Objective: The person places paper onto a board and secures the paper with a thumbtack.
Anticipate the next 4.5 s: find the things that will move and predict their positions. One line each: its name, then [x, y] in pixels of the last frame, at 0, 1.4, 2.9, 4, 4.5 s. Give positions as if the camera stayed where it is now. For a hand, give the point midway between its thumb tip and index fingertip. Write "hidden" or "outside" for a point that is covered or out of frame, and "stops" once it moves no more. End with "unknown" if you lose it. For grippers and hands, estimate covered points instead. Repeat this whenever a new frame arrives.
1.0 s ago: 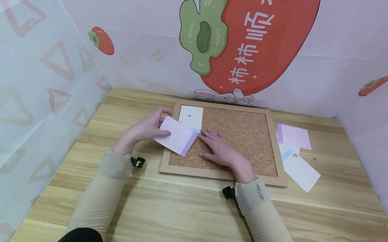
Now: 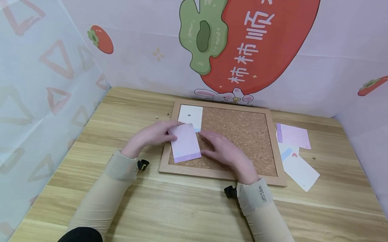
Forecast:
left hand: [177, 131] [182, 136] [179, 144] [162, 125] [149, 129]
right hand: [197, 142] [192, 157] [192, 159] [189, 163] unknown

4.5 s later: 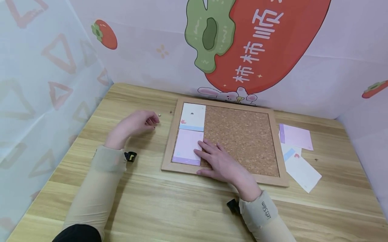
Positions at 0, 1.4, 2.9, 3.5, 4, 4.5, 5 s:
metal thumbtack: hidden [155, 128] [160, 128] [164, 126] [163, 125] [165, 125] [167, 126]
left hand: [152, 126] [151, 129] [155, 128] [159, 127] [159, 126] [160, 126] [163, 126]

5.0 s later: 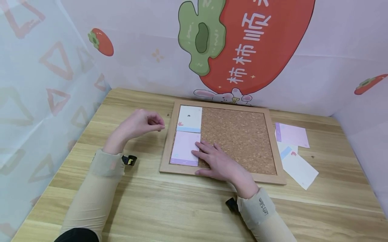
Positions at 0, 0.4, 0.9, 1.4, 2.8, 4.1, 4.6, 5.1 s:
metal thumbtack: [164, 128] [169, 129] [176, 132] [186, 141] stops
left hand: [160, 128] [165, 129] [172, 134] [182, 142] stops

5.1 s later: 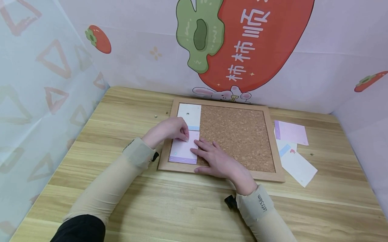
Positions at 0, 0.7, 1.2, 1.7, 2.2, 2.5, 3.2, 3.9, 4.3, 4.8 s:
left hand: [184, 141] [184, 140] [184, 141] [184, 141] [184, 141] [183, 141] [180, 141] [174, 143] stops

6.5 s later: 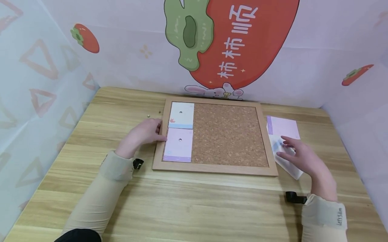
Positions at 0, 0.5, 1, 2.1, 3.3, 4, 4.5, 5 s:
white note paper with blue stripe: [289, 159] [289, 159] [290, 160] [297, 156] [271, 149] [240, 151] [228, 146] [211, 144]
right hand: [277, 146] [287, 151] [293, 156] [303, 150] [280, 138] [244, 139] [232, 133] [213, 132]

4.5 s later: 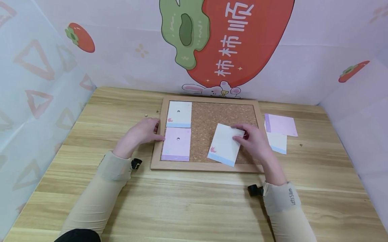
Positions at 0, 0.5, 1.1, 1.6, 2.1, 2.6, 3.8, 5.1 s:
white note paper with blue stripe: [226, 145] [209, 143] [205, 144] stops
left hand: [159, 131] [159, 132] [159, 132] [159, 131] [159, 133] [159, 134] [150, 123] [141, 117]
right hand: [230, 132] [211, 130] [206, 135] [204, 139] [205, 139] [203, 154] [204, 159] unknown

